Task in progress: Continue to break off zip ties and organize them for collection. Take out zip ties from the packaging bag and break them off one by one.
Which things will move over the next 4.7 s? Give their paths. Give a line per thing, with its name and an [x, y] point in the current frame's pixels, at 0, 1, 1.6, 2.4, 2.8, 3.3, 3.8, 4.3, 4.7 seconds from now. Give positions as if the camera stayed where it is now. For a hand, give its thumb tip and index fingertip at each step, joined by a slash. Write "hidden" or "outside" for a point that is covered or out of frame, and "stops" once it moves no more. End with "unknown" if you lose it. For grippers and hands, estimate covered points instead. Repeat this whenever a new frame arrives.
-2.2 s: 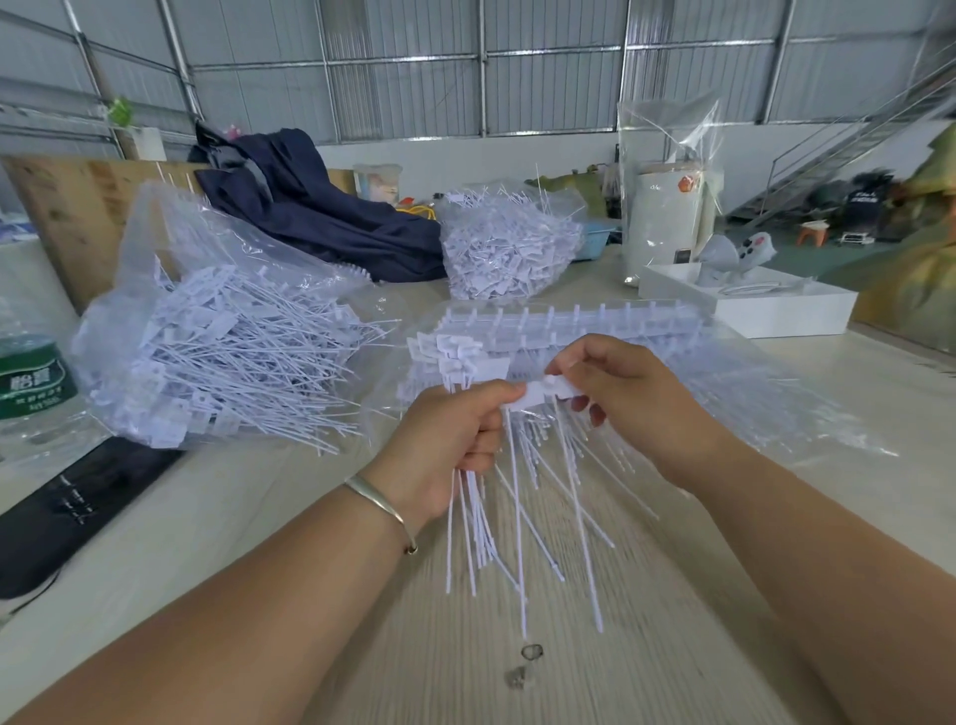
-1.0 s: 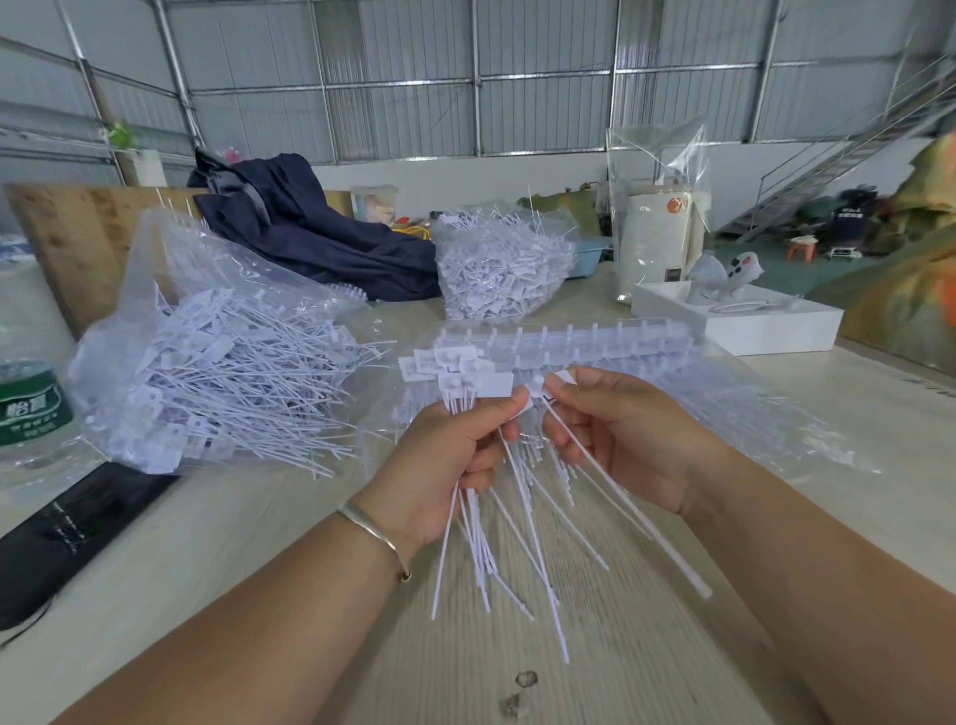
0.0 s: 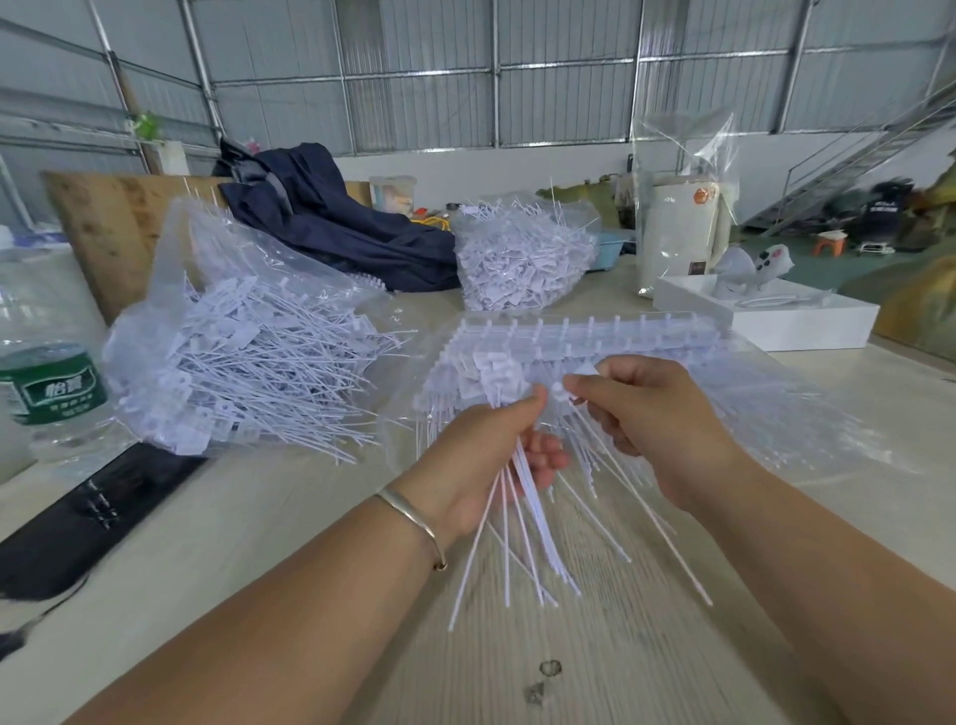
bunch of white zip ties: [505, 445] [459, 412] [353, 299] hidden hidden hidden hidden hidden hidden
strip of joined white zip ties: hidden hidden [469, 443] [469, 443] [469, 443] [552, 422] [576, 419] [582, 441] [600, 416]
clear bag of loose zip ties: [251, 344] [251, 344] [236, 331] [256, 334] [243, 337] stops
left hand: [553, 389]/[554, 417] [468, 316]/[496, 369] [241, 303]/[236, 310] [160, 298]/[156, 249] [213, 285]/[226, 253] [464, 434]/[466, 453] [518, 446]/[506, 443] [463, 463]/[497, 450] [480, 464]/[508, 466]
right hand: [565, 378]/[586, 405] [463, 489]/[430, 438] [366, 311]/[374, 334] [203, 316]/[206, 309] [306, 248]/[265, 241] [612, 431]/[604, 456] [625, 393]/[621, 347] [616, 411]/[626, 426] [596, 373]/[621, 376]

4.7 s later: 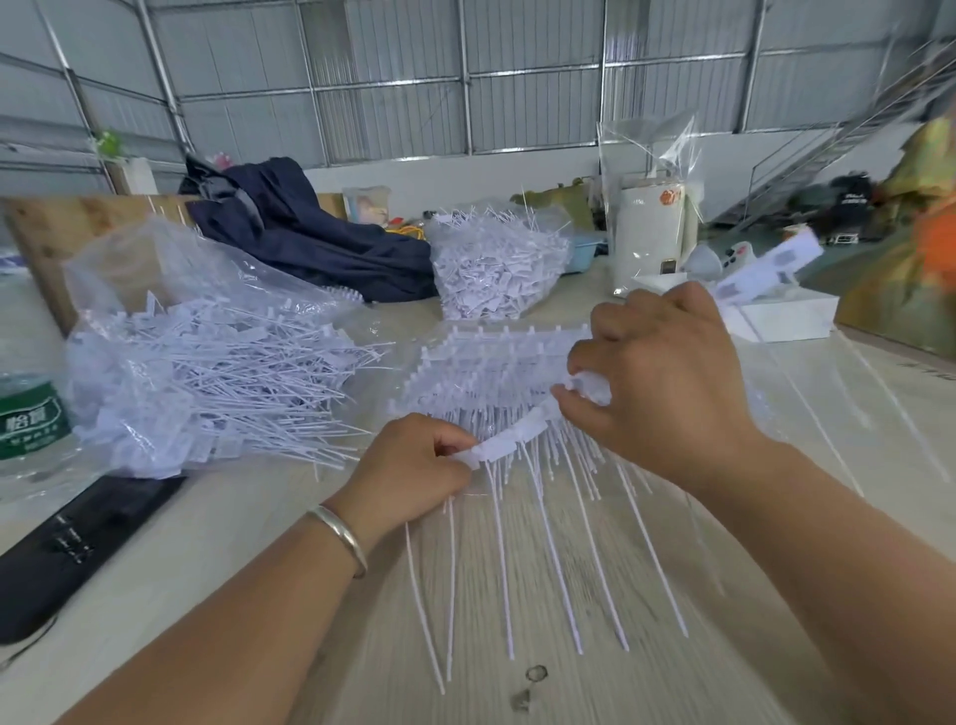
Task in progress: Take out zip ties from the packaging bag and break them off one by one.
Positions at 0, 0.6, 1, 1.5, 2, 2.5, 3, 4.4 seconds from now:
strip of joined white zip ties: [575, 419] [615, 442] [622, 448] [621, 451] [626, 447] [625, 446] [632, 446] [615, 446]
bunch of white zip ties: hidden hidden hidden hidden [442, 484] [426, 484] [465, 482] [449, 478]
left hand: [461, 473]/[489, 473] [524, 465]/[507, 465] [492, 435]/[488, 450] [538, 459]/[543, 446] [499, 427]/[462, 422] [498, 426]/[483, 428] [542, 430]/[533, 427] [516, 414]/[496, 425]
right hand: [569, 377]/[593, 379] [522, 420]/[514, 418] [543, 420]/[550, 437] [527, 434]/[532, 450] [541, 420]/[549, 426] [541, 410]/[560, 427] [536, 392]/[563, 431] [538, 407]/[549, 432]

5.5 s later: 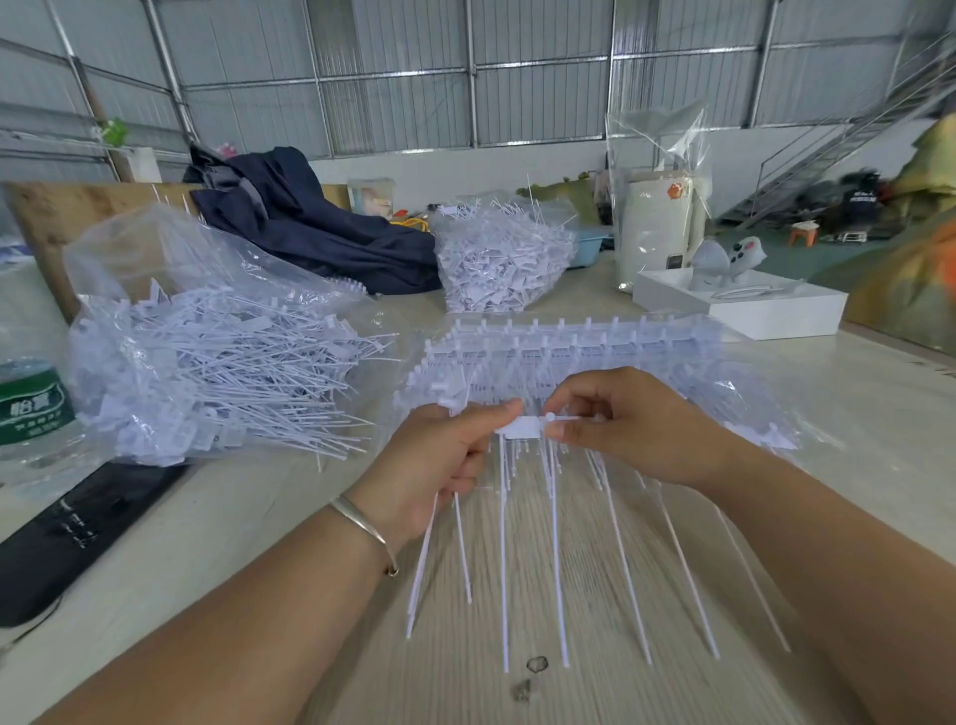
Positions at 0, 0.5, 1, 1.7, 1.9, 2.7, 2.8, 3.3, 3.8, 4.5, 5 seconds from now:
strip of joined white zip ties: [620, 456] [617, 444] [608, 454] [607, 445] [608, 446] [636, 475] [654, 476] [602, 457] [593, 437] [609, 432] [589, 464]
bunch of white zip ties: [448, 478] [468, 468] [449, 466] [462, 470] [464, 471] [461, 469] [448, 474] [452, 468] [448, 456] [437, 441] [459, 467]
left hand: [522, 407]/[496, 426] [530, 375]/[515, 413] [525, 399]/[501, 414] [547, 408]/[513, 418] [548, 409]/[519, 425] [528, 456]/[496, 458] [498, 451]/[480, 460] [504, 375]/[491, 432] [518, 399]/[494, 416] [485, 374]/[459, 388] [505, 379]/[515, 420]
right hand: [541, 427]/[546, 423] [552, 402]/[555, 420] [545, 422]/[560, 423] [552, 402]/[554, 417] [546, 410]/[541, 424] [571, 451]/[565, 450] [575, 450]/[571, 456] [572, 412]/[562, 422] [559, 387]/[599, 408] [573, 385]/[588, 397] [540, 422]/[551, 426]

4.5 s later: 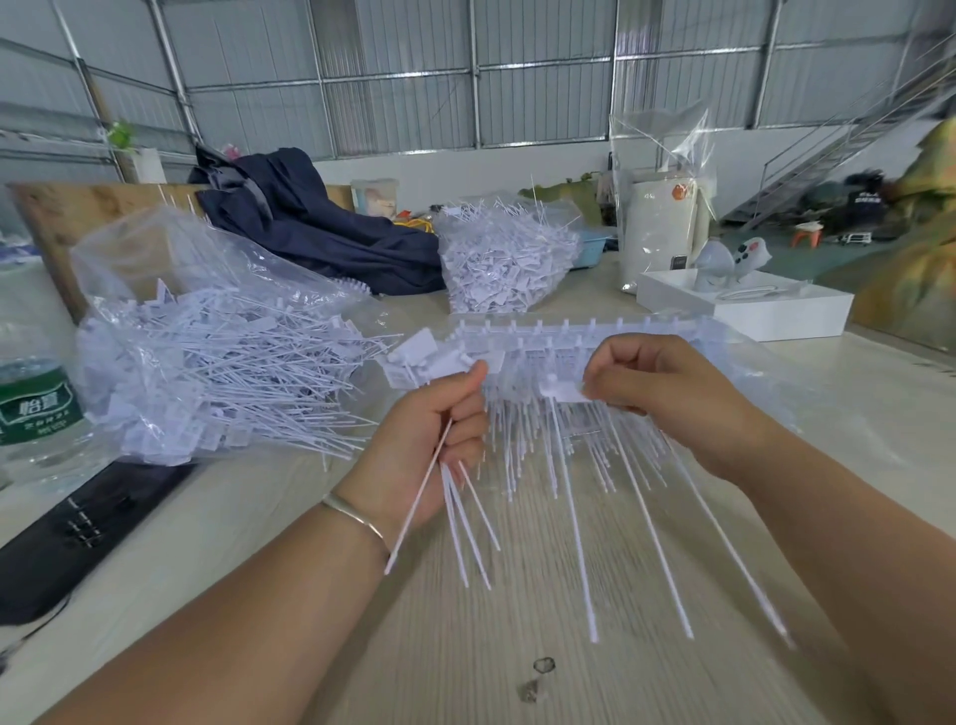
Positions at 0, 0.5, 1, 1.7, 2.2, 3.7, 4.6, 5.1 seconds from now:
strip of joined white zip ties: [615, 433] [595, 465] [594, 448] [618, 435] [598, 468] [585, 447] [563, 456] [554, 446]
bunch of white zip ties: [444, 441] [465, 467] [457, 464] [459, 463] [472, 464] [459, 464] [470, 468] [463, 463]
left hand: [491, 374]/[465, 389] [511, 379]/[521, 420] [528, 418]/[508, 419] [518, 378]/[489, 416] [529, 394]/[534, 435] [536, 415]/[505, 435] [508, 385]/[508, 435] [539, 415]/[534, 429]
right hand: [579, 386]/[594, 398] [546, 423]/[557, 427] [563, 400]/[587, 409] [595, 394]/[591, 402] [559, 441]/[549, 437] [567, 414]/[552, 403] [596, 419]/[560, 415] [574, 428]/[569, 412]

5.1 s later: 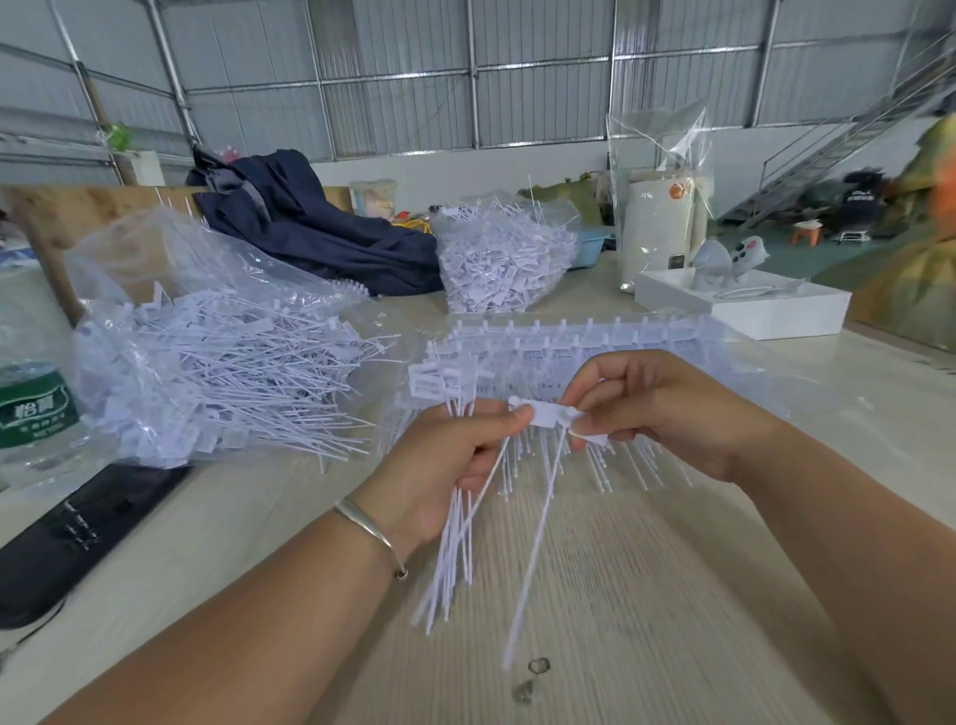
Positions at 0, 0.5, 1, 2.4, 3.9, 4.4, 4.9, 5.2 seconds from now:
bunch of white zip ties: [459, 463] [488, 471] [465, 466] [471, 462] [399, 317] [211, 253] hidden hidden
left hand: [534, 415]/[529, 429] [567, 421]/[559, 429] [539, 416]/[525, 437] [525, 402]/[519, 428] [383, 320]/[393, 349] [252, 386]/[259, 377] [303, 373]/[306, 373] [423, 407]/[431, 433]
right hand: [570, 428]/[564, 412] [568, 425]/[572, 415] [566, 414]/[549, 408] [557, 415]/[555, 414] [434, 346]/[469, 393] [246, 292]/[247, 311] [246, 301]/[249, 268] [453, 334]/[430, 343]

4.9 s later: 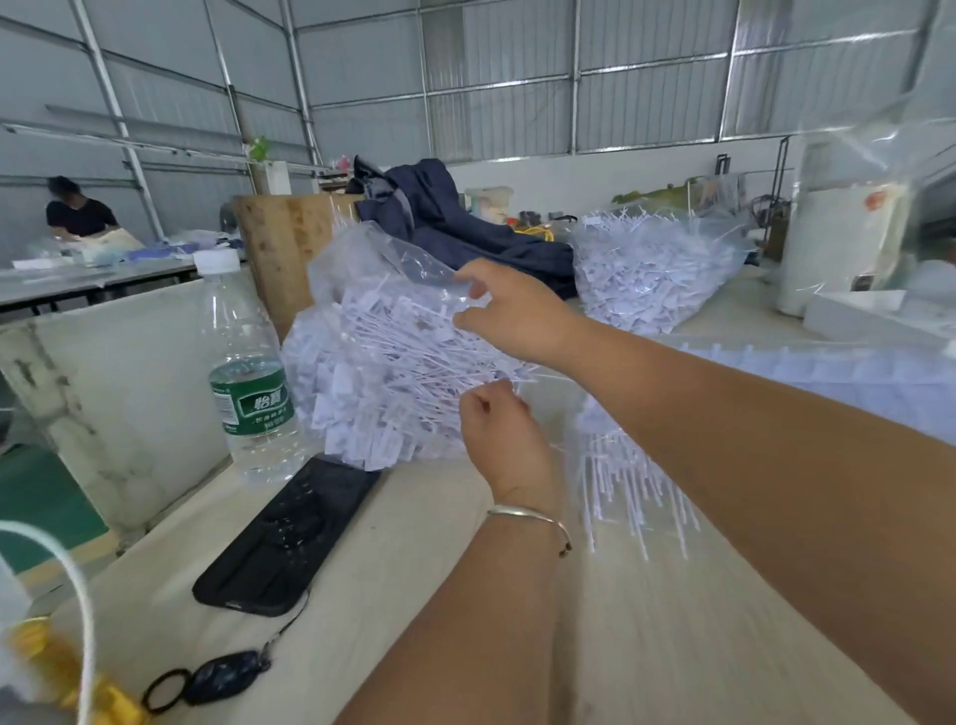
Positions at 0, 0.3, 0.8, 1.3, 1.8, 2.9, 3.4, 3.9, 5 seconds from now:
strip of joined white zip ties: hidden hidden hidden hidden [779, 467] outside [869, 473] [934, 508] outside
left hand: [502, 389]/[510, 390] [666, 445]/[673, 476] [695, 455]/[688, 416] [660, 456]/[649, 419] [716, 432]/[705, 412] [730, 426]/[685, 480] [670, 412]/[662, 424] [716, 443]/[702, 430] [794, 457]/[802, 460]
right hand: [455, 312]/[453, 279] [716, 368]/[688, 376] [833, 461]/[803, 469] [750, 457]/[728, 439] [769, 464]/[771, 458] outside [766, 445]/[784, 427] [775, 437]/[774, 458] [804, 430]/[800, 471]

